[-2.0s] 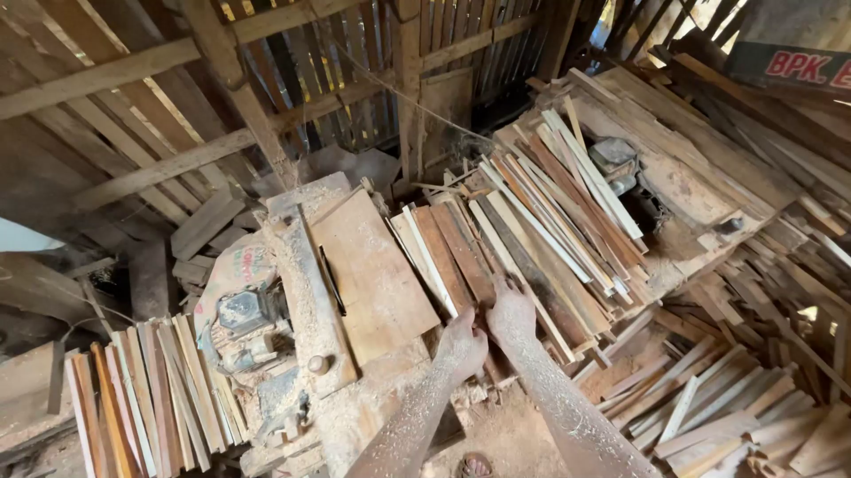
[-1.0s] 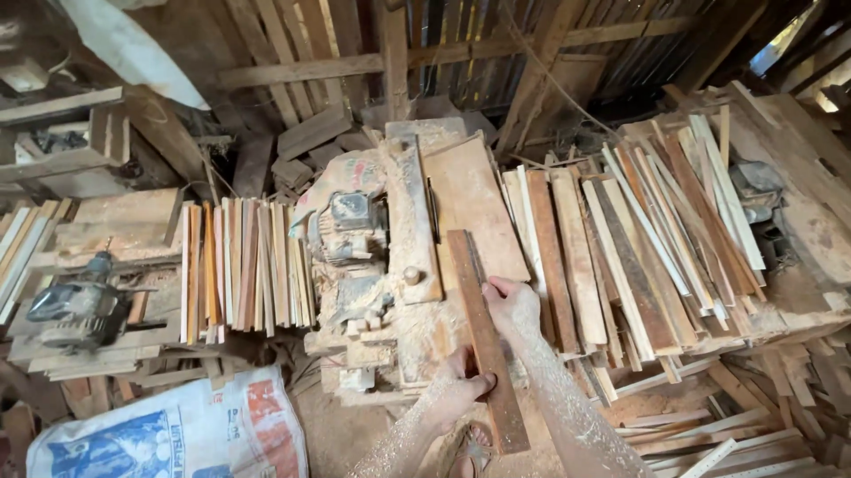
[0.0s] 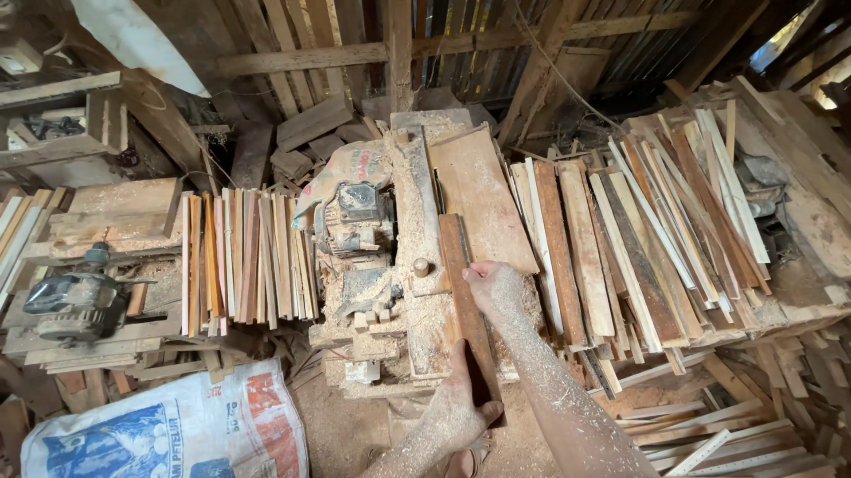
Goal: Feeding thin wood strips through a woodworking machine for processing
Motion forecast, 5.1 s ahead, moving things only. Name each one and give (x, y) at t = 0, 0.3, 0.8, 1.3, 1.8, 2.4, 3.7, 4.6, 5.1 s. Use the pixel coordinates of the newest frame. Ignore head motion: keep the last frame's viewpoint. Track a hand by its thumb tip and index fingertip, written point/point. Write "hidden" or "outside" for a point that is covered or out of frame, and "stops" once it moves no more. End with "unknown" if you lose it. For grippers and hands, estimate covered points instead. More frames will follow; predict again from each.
dark brown wooden slat: (467, 308) (465, 301) (459, 271) (454, 247) (449, 225) (447, 206) (468, 316) (461, 287) (456, 249)
left hand: (496, 404)/(458, 340) (506, 440)/(464, 343) (472, 389)/(467, 322) (474, 354)/(460, 294) (473, 323)/(457, 272) (459, 286)/(452, 246) (482, 388)/(456, 351) (455, 396)/(467, 337) (461, 356)/(462, 302)
right hand: (463, 272)/(470, 266) (462, 263)/(467, 260) (458, 241)/(461, 242) (466, 282)/(472, 275) (462, 254)/(468, 249) (452, 233)/(459, 228) (467, 289)/(465, 282) (462, 265)/(463, 261) (455, 272)/(465, 267)

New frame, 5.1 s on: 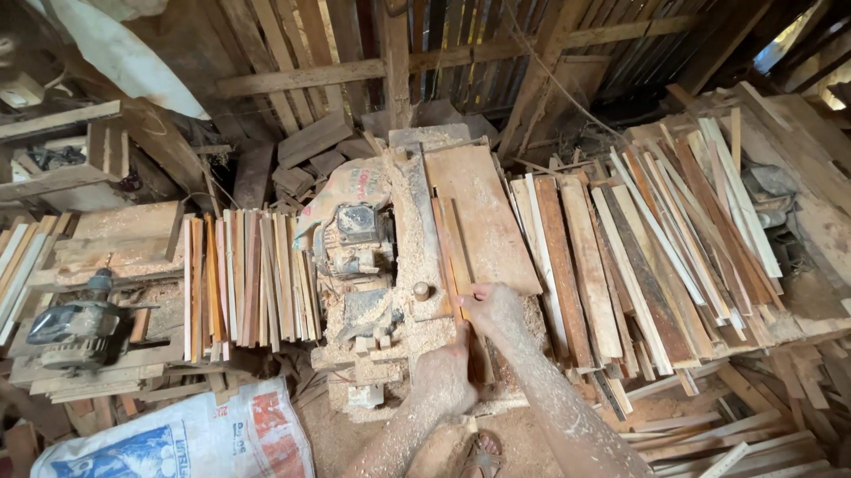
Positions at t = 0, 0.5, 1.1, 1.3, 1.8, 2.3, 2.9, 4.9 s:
dark brown wooden slat: (456, 272) (450, 243) (502, 335) (532, 305) (503, 335) (465, 333) (461, 316) (450, 274)
narrow reddish wood strip: hidden hidden hidden (517, 287) (509, 255) stops
left hand: (464, 385)/(464, 327) (467, 340)/(456, 290) (520, 421)/(507, 412) (529, 360)/(514, 358) (514, 382)/(516, 393) (489, 414)/(475, 402) (495, 411)/(462, 362) (467, 389)/(462, 335)
right hand: (455, 296)/(467, 290) (451, 265)/(463, 259) (516, 337)/(515, 326) (540, 294)/(540, 285) (507, 320)/(506, 309) (455, 309)/(450, 311) (448, 289)/(455, 298) (466, 308)/(460, 329)

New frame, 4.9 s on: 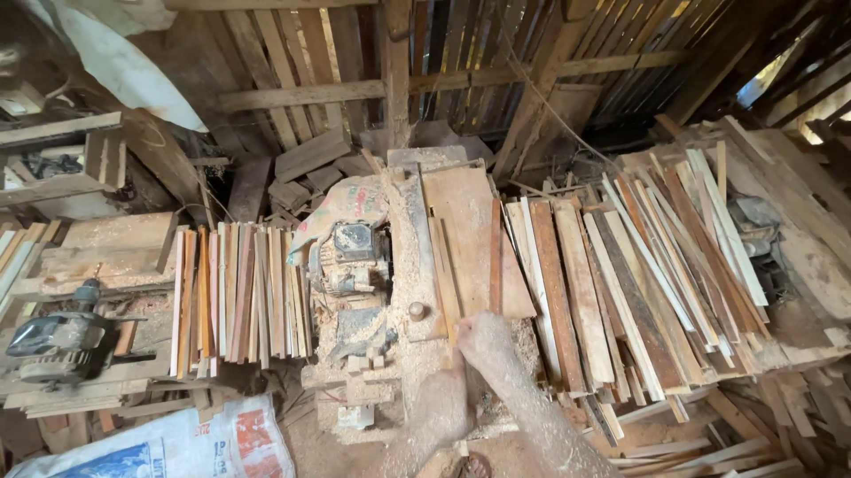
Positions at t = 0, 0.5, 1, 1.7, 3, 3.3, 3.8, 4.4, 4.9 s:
dark brown wooden slat: (447, 292) (458, 356) (485, 402) (562, 340) (456, 342) (453, 325) (449, 295) (444, 270) (443, 253)
right hand: (462, 326)/(455, 348) (478, 406)/(470, 401) (486, 404)/(472, 383) (546, 346)/(545, 335) (449, 314)/(455, 311) (447, 302)/(454, 299) (455, 328)/(456, 337) (451, 304)/(450, 314) (448, 292)/(450, 294)

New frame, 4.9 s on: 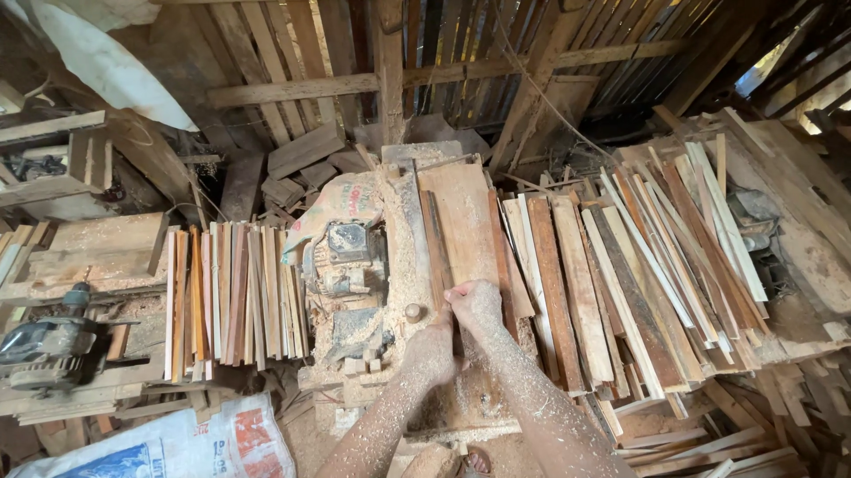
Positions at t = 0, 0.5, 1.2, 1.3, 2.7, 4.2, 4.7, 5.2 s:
dark brown wooden slat: (439, 255) (436, 242) (449, 306) (453, 331) (492, 326) (219, 275) hidden hidden
narrow reddish wood strip: (503, 260) (503, 260) (503, 260) (503, 260) (492, 312) (257, 279) hidden hidden
left hand: (468, 365)/(444, 310) (449, 338)/(445, 306) (471, 404)/(472, 384) (471, 424)/(469, 414) (505, 379)/(505, 380) (228, 327)/(230, 322) (368, 349)/(371, 323) (599, 342)/(574, 323)
right hand: (445, 294)/(447, 295) (442, 281)/(444, 282) (465, 355)/(470, 375) (467, 381)/(475, 406) (508, 412)/(498, 388) (244, 353)/(232, 345) (363, 360)/(365, 327) (576, 325)/(591, 309)

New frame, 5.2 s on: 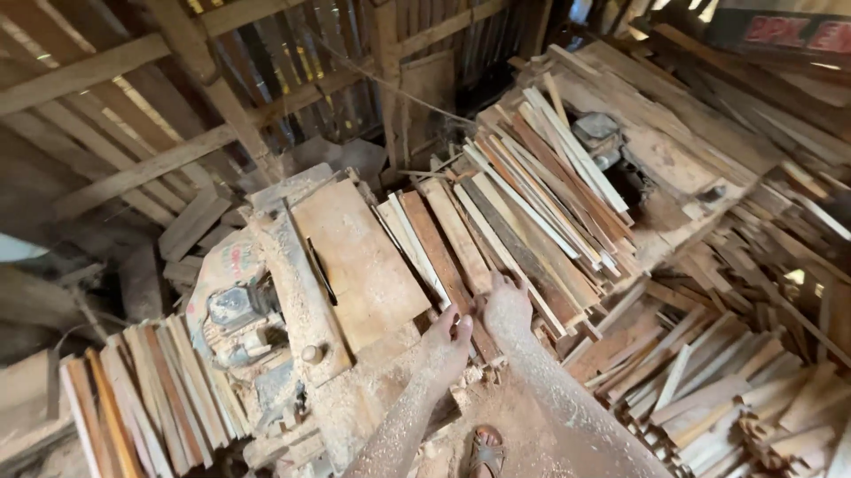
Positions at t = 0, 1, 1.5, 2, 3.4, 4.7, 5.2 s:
pale wooden board: (456, 235) (461, 273) (470, 234) (478, 261) stops
reddish-brown wooden slat: (443, 266) (427, 243) (442, 265) (457, 250) (373, 402) (351, 349) (331, 328)
left hand: (471, 318)/(455, 305) (481, 336)/(468, 329) (474, 330)/(468, 319) (482, 315)/(452, 311) outside/(408, 470) (416, 462)/(374, 394) (391, 439)/(361, 375)
right hand: (478, 299)/(488, 278) (466, 275)/(472, 267) (457, 289)/(460, 282) (462, 272)/(470, 276) (360, 367)/(368, 349) (343, 330)/(355, 322) (358, 343)/(369, 353)

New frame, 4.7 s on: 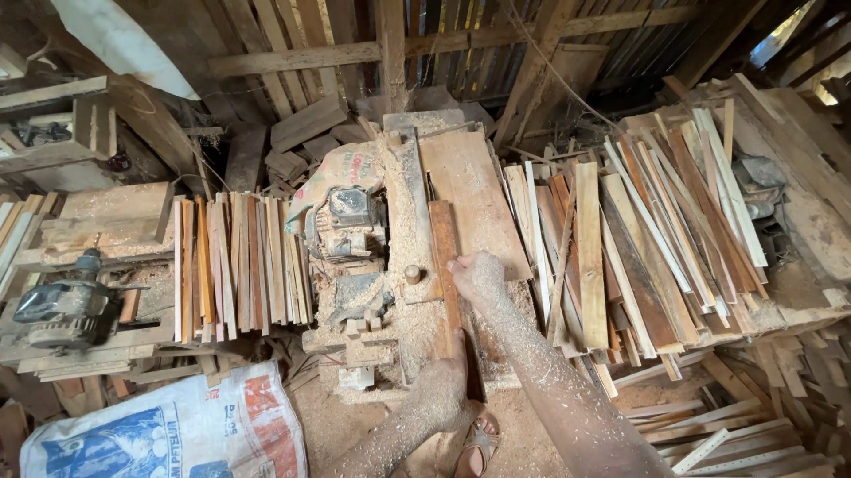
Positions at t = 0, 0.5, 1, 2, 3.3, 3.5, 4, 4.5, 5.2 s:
reddish-brown wooden slat: (449, 281) (444, 255) (441, 232) (442, 236) (459, 320) (459, 321) (457, 312) (454, 292) (449, 248)
left hand: (475, 404)/(456, 329) (466, 373)/(454, 308) (463, 345)/(449, 283) (468, 341)/(457, 314) (497, 427)/(463, 360) (496, 420)/(478, 378) (495, 442)/(464, 350) (486, 416)/(457, 327) (466, 347)/(450, 276)
right hand: (446, 262)/(455, 260) (456, 279)/(468, 292) (448, 263)/(451, 276) (458, 281)/(455, 293) (454, 292)/(458, 286) (453, 290)/(458, 284) (452, 281)/(456, 278) (449, 262)/(457, 259) (444, 257)/(454, 256)

